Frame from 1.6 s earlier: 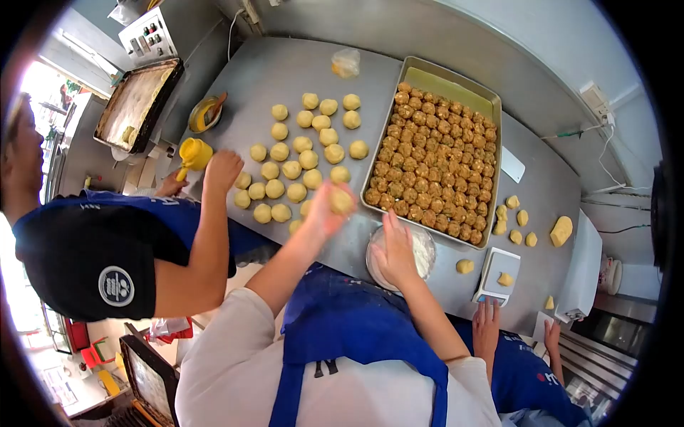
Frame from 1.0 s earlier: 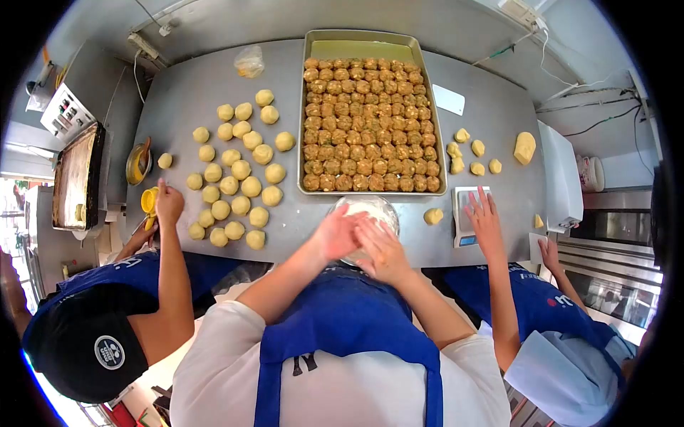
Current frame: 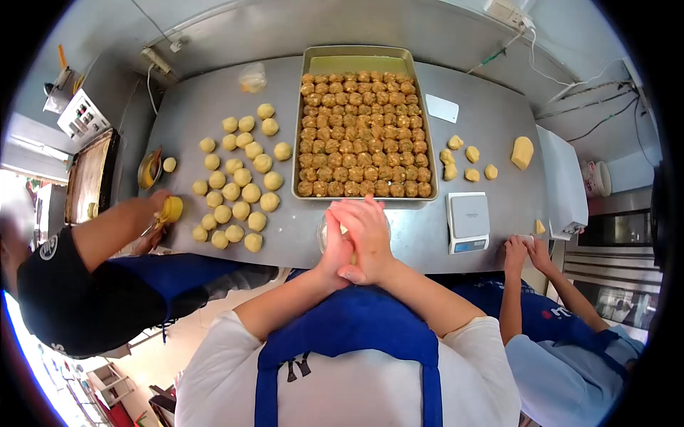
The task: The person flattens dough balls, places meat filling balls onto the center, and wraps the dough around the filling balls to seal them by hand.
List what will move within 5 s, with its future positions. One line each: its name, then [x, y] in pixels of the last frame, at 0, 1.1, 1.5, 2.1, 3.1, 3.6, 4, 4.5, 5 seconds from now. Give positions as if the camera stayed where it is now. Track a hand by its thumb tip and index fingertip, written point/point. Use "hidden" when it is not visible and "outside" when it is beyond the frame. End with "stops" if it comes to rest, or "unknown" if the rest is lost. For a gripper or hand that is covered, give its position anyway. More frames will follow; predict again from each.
yellow dough piece: [352, 248] [357, 170] [354, 180] [358, 184] [377, 207] [318, 230] [320, 241] [343, 260] [345, 258]
brown meat filling ball: hidden hidden [406, 86] [367, 193] [368, 200] [319, 226] [328, 236] [352, 244] [361, 241]
left hand: [318, 208]/[376, 196] [304, 172]/[354, 161] [338, 191]/[352, 191] [358, 191]/[365, 188] [349, 196]/[367, 181] [306, 217]/[321, 214] [319, 227]/[328, 222] [349, 239]/[361, 219] [354, 232]/[363, 204]
right hand: [334, 269]/[336, 211] [356, 186]/[356, 177] [403, 86]/[412, 81] [368, 194]/[368, 165] [363, 198]/[361, 179] [374, 241]/[377, 243] [354, 228]/[355, 227] [353, 238]/[345, 222] [367, 230]/[349, 213]

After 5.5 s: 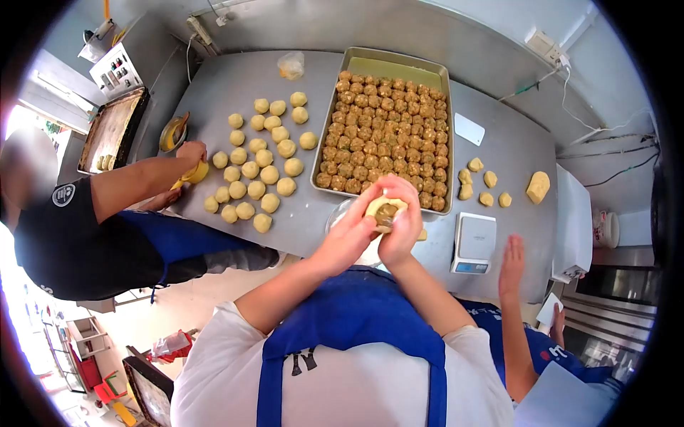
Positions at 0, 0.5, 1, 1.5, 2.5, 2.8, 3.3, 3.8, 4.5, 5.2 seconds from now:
yellow dough piece: [385, 213] [372, 208] [369, 211] [369, 221] [224, 178] [213, 176] [194, 172] stops
brown meat filling ball: [386, 216] [372, 211] hidden hidden hidden hidden hidden hidden hidden hidden
yellow dough piece: [421, 234] [421, 234] [421, 234] [421, 234] [413, 233] [417, 233] [356, 233] [361, 222] [376, 188] [357, 199]
left hand: [368, 211]/[379, 188] [371, 217]/[367, 178] [360, 208]/[364, 182] [374, 221]/[377, 196] [211, 174]/[220, 167] [274, 190]/[292, 189] [351, 201]/[378, 213] [342, 193]/[378, 193] [355, 169]/[380, 169] [357, 182]/[362, 183]
right hand: [393, 208]/[385, 193] [386, 206]/[369, 200] [388, 208]/[368, 194] [381, 217]/[361, 206] [408, 236]/[414, 224] [413, 236]/[422, 225] [349, 234]/[359, 208] [351, 221]/[344, 193] [389, 150]/[392, 144] [427, 106]/[430, 98]

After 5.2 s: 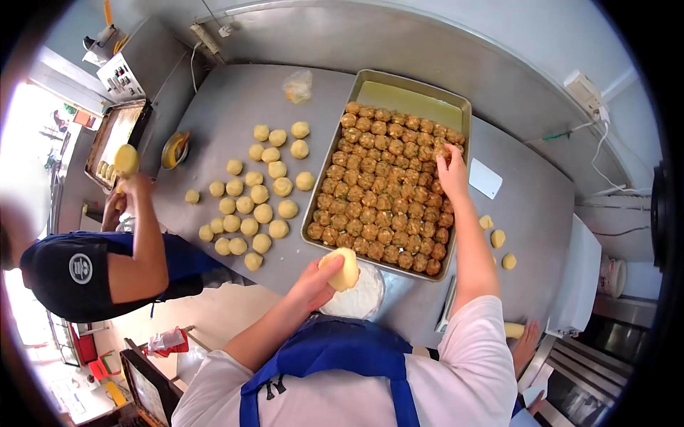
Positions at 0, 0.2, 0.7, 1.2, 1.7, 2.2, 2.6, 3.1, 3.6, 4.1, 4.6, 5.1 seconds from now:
yellow dough piece: [341, 269] [348, 252] [347, 300] [341, 315] [346, 322] [347, 310] [346, 314] [329, 317] [330, 316] [328, 318] [320, 278] [230, 237]
brown meat filling ball: [444, 153] [394, 220] [344, 307] [336, 325] [336, 334] [341, 324] [337, 333] hidden hidden hidden hidden hidden
left hand: [339, 258]/[348, 254] [346, 249]/[351, 241] [337, 296]/[355, 287] [328, 317]/[350, 296] [321, 327]/[349, 298] [333, 331]/[348, 287] [329, 331]/[335, 287] [324, 335]/[336, 293] [318, 334]/[334, 297] [315, 330]/[332, 304] [252, 277]/[294, 259] [216, 228]/[225, 230]
right hand: [438, 160]/[443, 149] [396, 226]/[411, 200] [333, 320]/[347, 291] [330, 329]/[338, 301] [335, 332]/[332, 313] [348, 333]/[350, 304] [341, 341]/[324, 325] [329, 357]/[315, 333] [316, 354]/[313, 321] [323, 341]/[309, 314] [295, 288]/[308, 253] [320, 306]/[331, 283]

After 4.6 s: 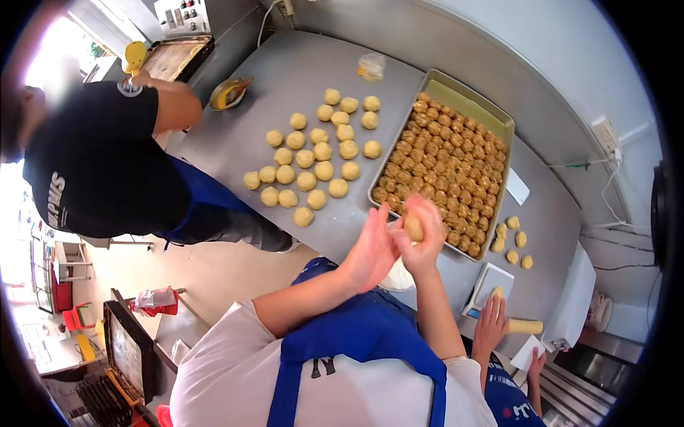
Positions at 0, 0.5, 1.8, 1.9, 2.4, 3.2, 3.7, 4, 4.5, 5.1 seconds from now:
yellow dough piece: [413, 225] [287, 186] [268, 151] stops
yellow dough piece: [498, 244] [498, 244] [423, 253] [412, 252] [408, 259] [408, 236] [375, 219] [374, 211] [413, 227] [415, 236]
brown meat filling ball: hidden hidden hidden hidden hidden hidden [424, 95] [426, 87] [424, 224] [426, 246]
left hand: [369, 204]/[393, 202] [281, 169]/[289, 174] [426, 235]/[440, 242] [430, 229]/[444, 238] [422, 207]/[456, 214] [387, 170]/[438, 178] [377, 195]/[384, 198] [378, 193]/[381, 191] [420, 218]/[431, 212] [421, 235]/[436, 228]
right hand: [410, 222]/[421, 194] [379, 266]/[393, 244] [451, 265]/[459, 255] [427, 268]/[438, 254] [434, 239]/[445, 202] [429, 233]/[432, 215] [423, 94]/[433, 89] [423, 91]/[428, 86] [417, 235]/[423, 201] [433, 251]/[444, 222]

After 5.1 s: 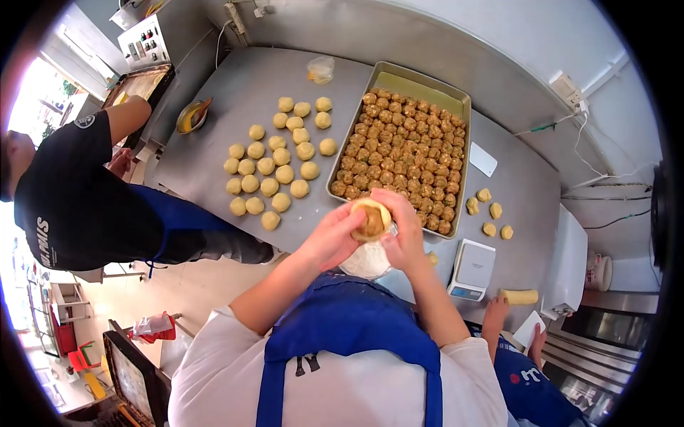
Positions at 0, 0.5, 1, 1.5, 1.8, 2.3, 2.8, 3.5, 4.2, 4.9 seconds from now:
yellow dough piece: [370, 219] [384, 224] [398, 222] [388, 219] [392, 230] [380, 217] [316, 213] [237, 152] [235, 131] hidden
brown meat filling ball: [370, 221] [374, 220] [378, 219] [382, 218] [389, 231] [380, 219] hidden hidden hidden hidden
yellow dough piece: [432, 258] [432, 258] [432, 258] [432, 258] [432, 258] [432, 258] [432, 258] [406, 250] [376, 240] [356, 236]
left hand: [362, 211]/[380, 204] [383, 222]/[394, 204] [386, 216]/[393, 190] [378, 224]/[385, 193] [384, 228]/[390, 195] [374, 222]/[380, 192] [316, 188]/[349, 194] [231, 151]/[245, 149] [336, 213]/[348, 215] [337, 186]/[378, 185]
right hand: [377, 225]/[382, 195] [389, 223]/[383, 204] [402, 215]/[387, 203] [394, 217]/[383, 203] [391, 221]/[382, 209] [401, 218]/[382, 204] [327, 232]/[326, 199] [405, 253]/[411, 244] [374, 248]/[379, 239] [336, 218]/[348, 187]

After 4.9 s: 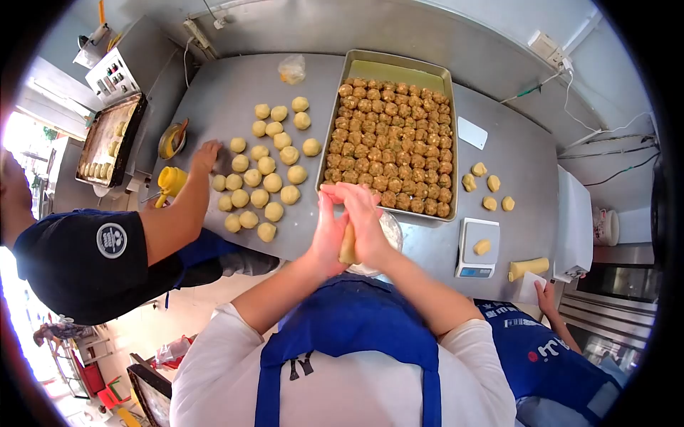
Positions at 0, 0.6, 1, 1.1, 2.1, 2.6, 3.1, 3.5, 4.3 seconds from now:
yellow dough piece: [348, 243] [335, 211] [324, 187] [324, 189] [364, 218] [366, 242] [377, 240] [366, 244] hidden
brown meat filling ball: hidden hidden [341, 84] [342, 86] [368, 222] [366, 243] [375, 242] hidden hidden
left hand: [322, 193]/[364, 184] [307, 165]/[362, 170] [307, 185]/[324, 180] [308, 186]/[323, 184] [352, 211]/[368, 203] [353, 228]/[372, 213] [365, 233]/[376, 206] [366, 239]/[376, 213] [376, 241]/[381, 202]
right hand: [325, 227]/[332, 192] [345, 209]/[342, 187] [337, 87]/[343, 81] [339, 86]/[345, 78] [351, 232]/[363, 201] [368, 247]/[360, 216] [366, 241]/[361, 218] [374, 239]/[358, 226] [385, 236]/[363, 229]

